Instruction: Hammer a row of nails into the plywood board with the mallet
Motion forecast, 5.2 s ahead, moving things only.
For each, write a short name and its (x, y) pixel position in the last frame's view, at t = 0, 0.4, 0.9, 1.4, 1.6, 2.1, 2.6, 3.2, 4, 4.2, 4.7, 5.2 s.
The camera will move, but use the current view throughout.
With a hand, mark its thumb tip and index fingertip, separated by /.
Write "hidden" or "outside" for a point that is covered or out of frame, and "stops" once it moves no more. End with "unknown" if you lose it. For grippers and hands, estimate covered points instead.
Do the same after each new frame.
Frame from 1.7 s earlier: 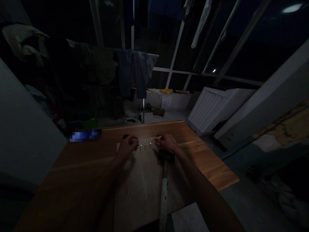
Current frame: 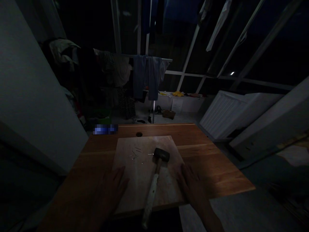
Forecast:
black-headed mallet: (156, 174) (156, 174) (156, 174) (167, 175) (174, 175) (191, 173) (192, 175) (191, 173) (183, 157) (183, 157) (187, 166) (187, 167)
plywood board: (146, 169) (114, 172) (141, 170) (155, 169) stops
small metal nail: (150, 154) (150, 154) (150, 154) (150, 154) (150, 154) (167, 156) (170, 141) (172, 142) (171, 142) stops
small metal nail: hidden hidden hidden hidden hidden hidden hidden hidden hidden hidden (151, 148) (164, 140)
right hand: (180, 177)/(178, 168) (146, 188)/(142, 173) (175, 179)/(171, 173) (162, 172)/(166, 176) (171, 171)/(172, 175) (186, 172)/(190, 172) (186, 171)/(185, 169) (186, 170)/(184, 169) (179, 153)/(177, 152) (179, 155)/(177, 151) (182, 161)/(180, 160) (182, 161)/(180, 159)

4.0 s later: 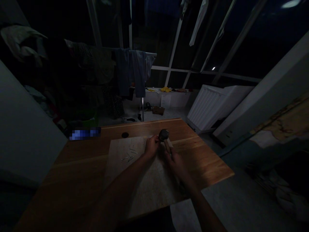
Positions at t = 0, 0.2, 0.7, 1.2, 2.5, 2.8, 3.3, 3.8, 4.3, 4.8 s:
black-headed mallet: (170, 153) (171, 154) (175, 162) (175, 162) (166, 154) (172, 164) (171, 163) (171, 164) (164, 158) (157, 154)
small metal nail: hidden hidden (138, 148) (151, 139) (152, 140) hidden hidden hidden hidden hidden
small metal nail: hidden hidden hidden hidden hidden hidden (143, 147) (149, 142) stops
left hand: (159, 142)/(161, 141) (160, 144)/(161, 139) (132, 152)/(134, 153) (151, 141)/(153, 140) (153, 145)/(155, 137) (137, 153)/(141, 152) (141, 152)/(145, 151) (149, 144)/(151, 144) (150, 144)/(153, 144) (150, 145)/(153, 139)
right hand: (165, 151)/(164, 149) (166, 152)/(164, 149) (169, 158)/(167, 157) (169, 159)/(168, 156) (161, 153)/(160, 151) (169, 164)/(168, 160) (169, 163)/(168, 160) (169, 161)/(168, 159) (162, 158)/(162, 155) (154, 154)/(154, 151)

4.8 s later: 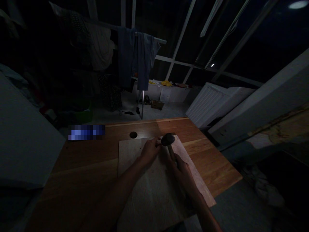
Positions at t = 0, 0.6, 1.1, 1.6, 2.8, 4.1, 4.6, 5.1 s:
black-headed mallet: (175, 160) (183, 176) (183, 176) (181, 175) (173, 168) (179, 175) (165, 163) (171, 170)
small metal nail: hidden (147, 151) (153, 140) (155, 141) (156, 144) (156, 144) hidden hidden
left hand: (160, 146)/(163, 139) (141, 158)/(145, 159) (153, 142)/(155, 139) (155, 143)/(156, 142) (152, 147)/(153, 144) (148, 144)/(151, 143) (147, 144)/(150, 140) (138, 151)/(144, 149)
right hand: (169, 159)/(167, 154) (178, 174)/(174, 168) (178, 172)/(174, 167) (176, 173)/(173, 165) (169, 166)/(166, 157) (174, 171)/(170, 167) (162, 161)/(158, 153) (166, 168)/(161, 160)

